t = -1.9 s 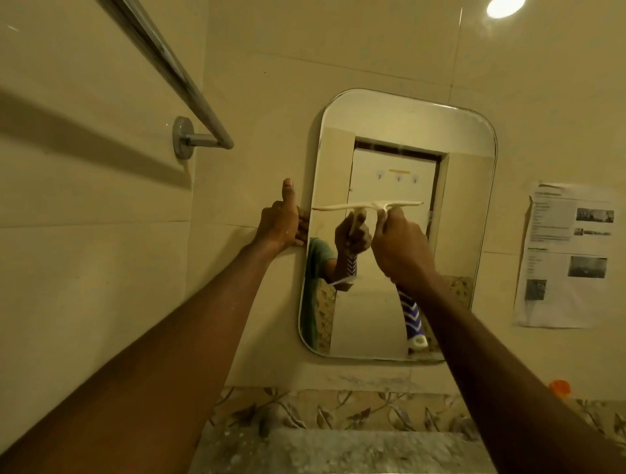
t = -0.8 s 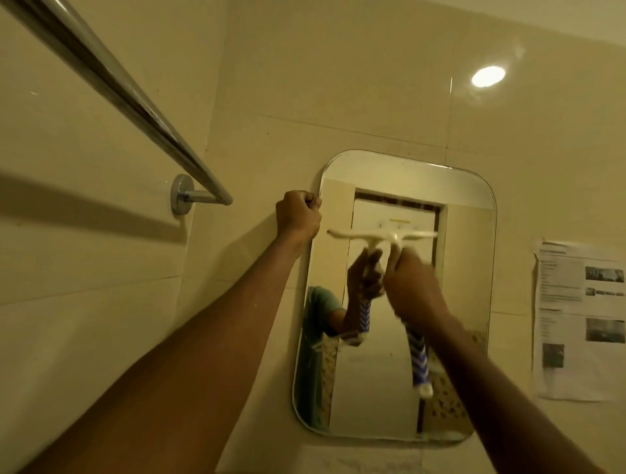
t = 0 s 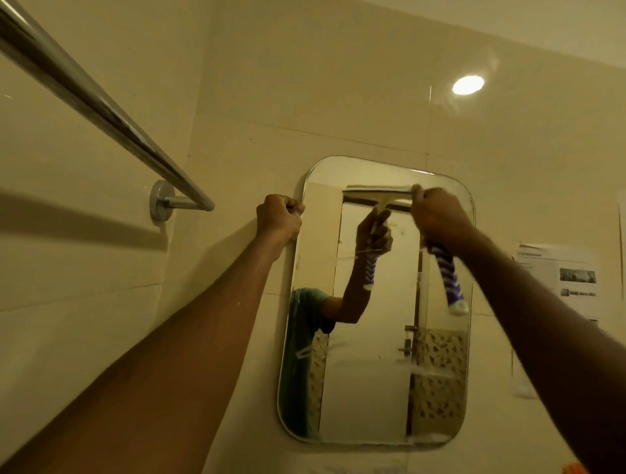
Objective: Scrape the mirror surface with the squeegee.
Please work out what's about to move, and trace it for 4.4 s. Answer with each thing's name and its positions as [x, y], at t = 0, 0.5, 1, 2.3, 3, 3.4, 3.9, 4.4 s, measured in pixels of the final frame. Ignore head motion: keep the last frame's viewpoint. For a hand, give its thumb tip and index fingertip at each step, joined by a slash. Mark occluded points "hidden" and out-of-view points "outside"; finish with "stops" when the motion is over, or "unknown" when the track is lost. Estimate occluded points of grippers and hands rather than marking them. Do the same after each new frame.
white squeegee with blue striped handle: [421, 196] [436, 214] [432, 257] [367, 223] [371, 255] [410, 214] [437, 227] [456, 277]
left hand: [299, 205]/[297, 203] [299, 207]/[298, 205] [300, 210]/[300, 207] [270, 177]/[302, 210] [301, 202]/[301, 214] [300, 206]/[298, 224] [299, 216]/[294, 235] [299, 218]/[294, 234]
right hand: [414, 187]/[412, 213] [427, 203]/[427, 234] [423, 247]/[419, 276] [358, 219]/[354, 239] [362, 262]/[358, 280] [407, 204]/[400, 233] [435, 220]/[428, 248] [453, 271]/[444, 297]

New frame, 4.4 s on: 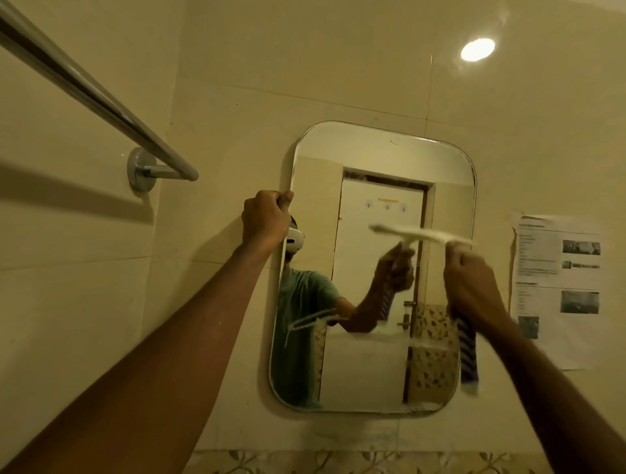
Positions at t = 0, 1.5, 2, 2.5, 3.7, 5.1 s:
white squeegee with blue striped handle: [452, 247] [358, 322] [333, 301] [350, 296] [420, 331] [424, 405]
left hand: [289, 188]/[285, 206] [285, 225]/[282, 245] [279, 222]/[285, 239] [281, 247]/[282, 262] [278, 267]/[276, 271] [279, 273]/[278, 294]
right hand: [449, 241]/[439, 268] [355, 330]/[341, 348] [325, 313]/[317, 325] [347, 300]/[335, 322] [422, 337]/[408, 360] [427, 407]/[415, 442]

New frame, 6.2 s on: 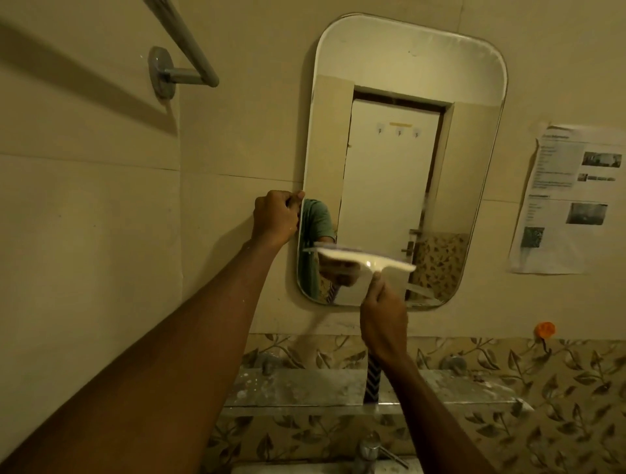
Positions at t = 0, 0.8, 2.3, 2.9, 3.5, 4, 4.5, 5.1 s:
white squeegee with blue striped handle: [376, 269] [360, 244] [370, 211] [366, 212] [357, 243] [389, 202] [412, 96] [421, 66]
left hand: [304, 190]/[300, 208] [301, 196]/[300, 209] [301, 120]/[307, 141] [299, 123]/[305, 141] [297, 119]/[308, 134] [305, 134]/[305, 151] [305, 132]/[302, 147] [304, 136]/[303, 145]
right hand: [377, 274]/[362, 295] [356, 252]/[346, 267] [357, 223]/[353, 232] [360, 218]/[352, 232] [350, 253]/[343, 263] [386, 207]/[375, 227] [413, 81]/[399, 117] [418, 52]/[407, 90]

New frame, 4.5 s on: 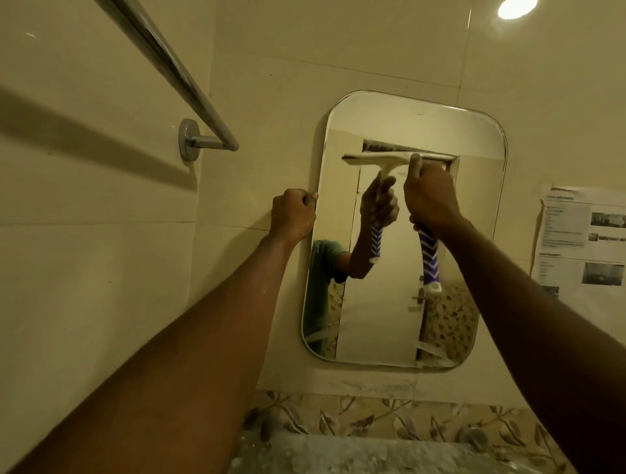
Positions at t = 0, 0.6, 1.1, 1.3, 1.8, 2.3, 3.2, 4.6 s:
white squeegee with blue striped handle: [416, 163] [423, 138] [377, 254] [402, 200] [380, 310] [375, 348] [387, 359] [359, 374]
left hand: [315, 190]/[312, 203] [314, 193]/[313, 201] [315, 193]/[314, 205] [315, 194]/[313, 203] [312, 225]/[309, 246] [309, 237]/[306, 251] [305, 256]/[301, 267] [306, 272]/[304, 284]
right hand: [415, 150]/[404, 181] [419, 125]/[410, 157] [373, 252]/[364, 278] [401, 189]/[388, 217] [381, 314]/[370, 340] [373, 357]/[366, 383] [387, 366]/[380, 398] [363, 378]/[337, 389]

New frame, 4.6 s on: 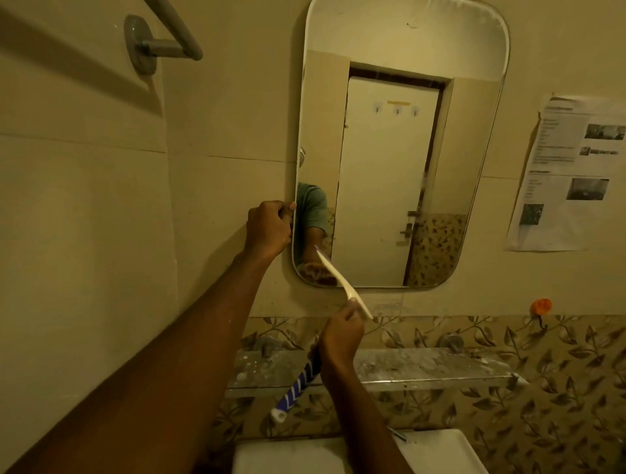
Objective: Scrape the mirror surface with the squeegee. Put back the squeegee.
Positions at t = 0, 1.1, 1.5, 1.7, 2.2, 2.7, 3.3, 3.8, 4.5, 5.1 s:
white squeegee with blue striped handle: [349, 295] [360, 238] [359, 237] [357, 230] [343, 255] [338, 261] [364, 311] [438, 356] outside outside
left hand: [293, 202]/[291, 215] [284, 189]/[294, 218] [283, 188]/[292, 219] [280, 184]/[293, 220] [282, 188]/[294, 219] [284, 190]/[293, 222] [286, 259]/[292, 284] [365, 327]/[362, 327] outside outside
right hand: [353, 299]/[330, 310] [362, 242]/[347, 256] [361, 243]/[344, 263] [356, 234]/[343, 251] [342, 263]/[334, 278] [338, 270]/[334, 284] [367, 314]/[360, 333] [441, 358]/[438, 386] outside outside

